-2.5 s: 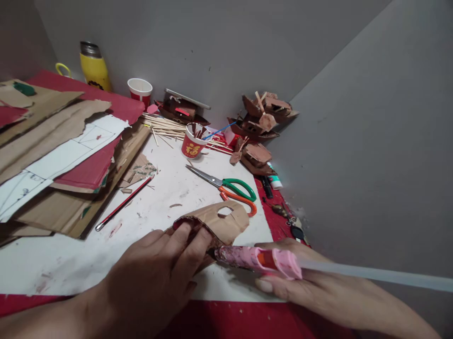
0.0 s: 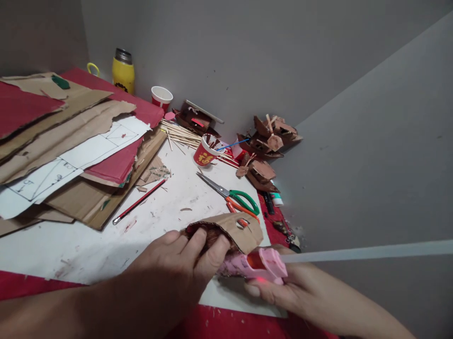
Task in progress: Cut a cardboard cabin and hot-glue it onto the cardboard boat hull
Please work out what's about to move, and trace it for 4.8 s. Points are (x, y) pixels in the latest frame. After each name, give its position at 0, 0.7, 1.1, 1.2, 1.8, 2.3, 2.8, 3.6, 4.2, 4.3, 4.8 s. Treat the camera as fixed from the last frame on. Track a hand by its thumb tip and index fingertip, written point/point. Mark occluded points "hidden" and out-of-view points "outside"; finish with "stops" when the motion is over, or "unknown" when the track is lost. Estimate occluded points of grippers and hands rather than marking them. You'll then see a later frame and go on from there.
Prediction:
pink hot glue gun: (253, 265) (261, 265) (262, 264) (267, 261) (264, 264) (263, 277) (267, 300) (277, 318) (304, 265) (303, 261) (301, 258)
brown cardboard boat hull: (214, 245) (213, 244) (214, 244) (215, 245) (215, 244) (221, 237) (218, 214) (218, 214) (214, 225) (212, 225) (216, 232)
curved cardboard cabin with windows: (234, 229) (233, 228) (234, 229) (235, 229) (233, 228) (213, 207) (190, 207) (190, 207) (185, 212) (184, 212) (201, 205)
left hand: (199, 268)/(225, 238) (201, 266)/(222, 238) (202, 266)/(222, 239) (202, 267)/(222, 239) (202, 270)/(224, 240) (193, 266)/(223, 235) (282, 295)/(263, 262) (294, 287)/(288, 304) (222, 282)/(209, 277) (221, 298)/(211, 280) (192, 271)/(192, 271)
right hand: (246, 285)/(241, 283) (253, 281)/(254, 287) (253, 278)/(262, 289) (260, 278)/(267, 288) (253, 280)/(253, 288) (266, 297)/(268, 318) outside/(252, 334) outside/(240, 329) (305, 283)/(293, 297) (300, 278)/(295, 297) (298, 271)/(284, 287)

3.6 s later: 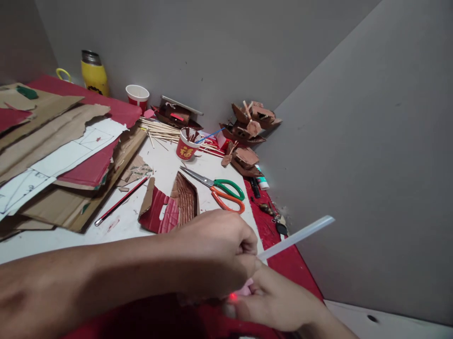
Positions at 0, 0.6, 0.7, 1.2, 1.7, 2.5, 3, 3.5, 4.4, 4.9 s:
pink hot glue gun: (242, 290) (274, 242) (273, 239) (271, 236) (250, 249) (253, 252) (256, 244) (251, 250) (261, 240) (254, 247)
brown cardboard boat hull: (184, 202) (191, 216) (190, 216) (197, 222) (188, 236) (190, 234) (192, 234) (192, 233) (193, 233) (196, 220)
curved cardboard cabin with windows: (159, 208) (163, 207) (163, 208) (182, 199) (214, 219) (218, 223) (218, 223) (221, 223) (223, 223) (212, 240)
left hand: (254, 261)/(250, 277) (197, 266)/(187, 263) (198, 280)/(191, 266) (175, 261)/(177, 261) (175, 261)/(178, 247) (183, 274)/(191, 253) (184, 273)/(186, 255) (184, 273)/(188, 255) (180, 266)/(185, 255) (183, 267)/(184, 259)
right hand: (226, 315)/(214, 304) (269, 256)/(267, 272) (265, 253)/(269, 271) (262, 247)/(258, 263) (237, 260)/(238, 272) (236, 258)/(235, 270) (240, 250)/(249, 267) (231, 258)/(226, 266) (251, 251)/(237, 245) (232, 256)/(230, 268)

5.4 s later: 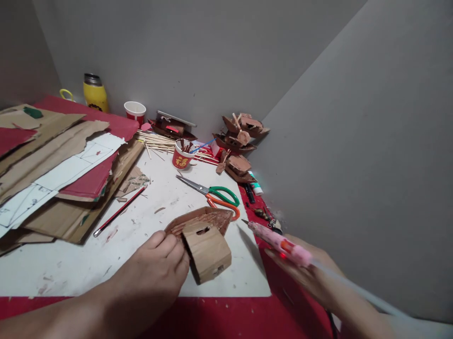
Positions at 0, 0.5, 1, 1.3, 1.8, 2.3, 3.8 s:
pink hot glue gun: (282, 245) (262, 243) hidden hidden hidden hidden hidden
brown cardboard boat hull: (197, 224) (195, 221) (198, 232) (193, 232) (192, 244) (197, 241) (197, 229)
curved cardboard cabin with windows: (208, 250) (206, 251) (240, 229) (223, 220) (207, 217) (208, 219) (216, 222)
left hand: (180, 264)/(186, 257) (176, 262)/(184, 250) (174, 259)/(180, 257) (178, 258)/(181, 259) (185, 246)/(188, 235) (182, 234)/(184, 196) (180, 242)/(214, 221)
right hand: (269, 250)/(261, 242) (259, 271)/(249, 257) (252, 246)/(251, 246) (235, 237)/(236, 236) (221, 234)/(219, 230) (225, 234)/(226, 235) (221, 249)/(220, 244)

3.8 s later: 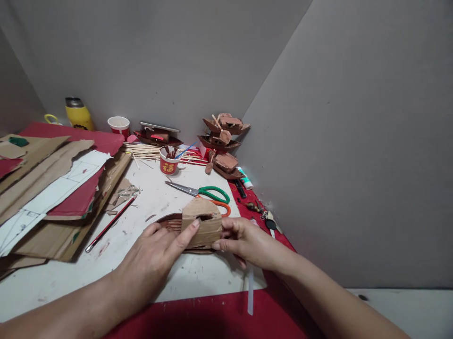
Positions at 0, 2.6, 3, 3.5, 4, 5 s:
pink hot glue gun: hidden (278, 280) (226, 257) (223, 260) (239, 263) (292, 266)
brown cardboard boat hull: (183, 234) (189, 241) (186, 240) (186, 241) (186, 241) (190, 247)
curved cardboard cabin with windows: (202, 224) (187, 225) (186, 224) (187, 224) (187, 224) (188, 228)
left hand: (170, 248)/(196, 223) (172, 240)/(184, 235) (170, 242)/(185, 237) (169, 244)/(185, 239) stops
right hand: (208, 249)/(208, 244) (262, 292)/(258, 294) (222, 269)/(226, 286) (222, 272)/(227, 289) (236, 277)/(227, 283) (277, 271)/(257, 254)

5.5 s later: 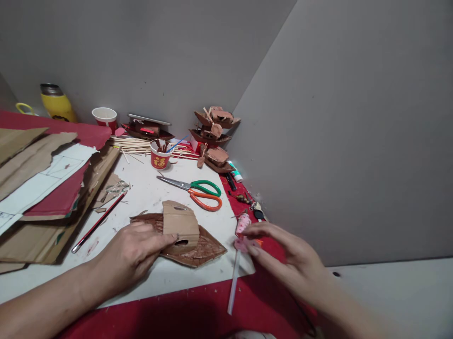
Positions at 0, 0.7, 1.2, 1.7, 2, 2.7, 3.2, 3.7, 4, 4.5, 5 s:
brown cardboard boat hull: (183, 244) (180, 246) (180, 246) (180, 242) (179, 241) (175, 237) stops
left hand: (160, 244)/(178, 240) (161, 254)/(168, 251) (155, 250)/(157, 252) (157, 245)/(165, 237) (158, 246)/(164, 237) (151, 251)/(156, 245) (165, 249)/(168, 262) (159, 247)/(158, 266) (159, 249)/(150, 273) (162, 251)/(164, 268) (161, 265)/(160, 276)
right hand: (249, 244)/(242, 234) (201, 234)/(199, 204) (197, 238)/(194, 208) (198, 239)/(193, 211) (199, 260)/(197, 221) (198, 252)/(198, 222) (196, 254)/(196, 223) (196, 255)/(198, 222) (196, 255)/(197, 221) (197, 252)/(199, 220) (197, 251)/(203, 218)

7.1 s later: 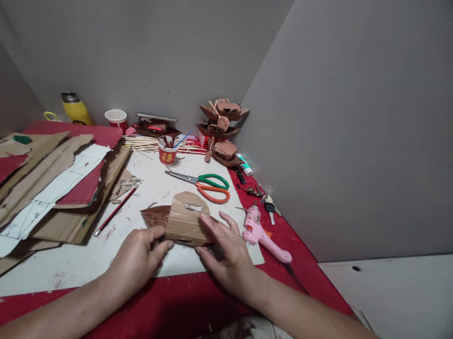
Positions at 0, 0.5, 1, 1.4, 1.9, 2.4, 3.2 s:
brown cardboard boat hull: (185, 229) (184, 231) (185, 235) (191, 246) (191, 252) (193, 250) (185, 223)
curved cardboard cabin with windows: (188, 219) (188, 221) (185, 226) (196, 243) (195, 249) (193, 245) (182, 207)
left hand: (174, 242)/(176, 248) (179, 243)/(182, 244) (173, 246)/(170, 256) (174, 258)/(170, 271) (179, 266)/(181, 275) (181, 266)/(185, 272) (146, 200)/(161, 196)
right hand: (203, 243)/(202, 215) (201, 245)/(200, 216) (221, 236)/(216, 206) (218, 240)/(206, 231) (222, 251)/(215, 255) (216, 240)/(209, 239) (194, 218)/(189, 224)

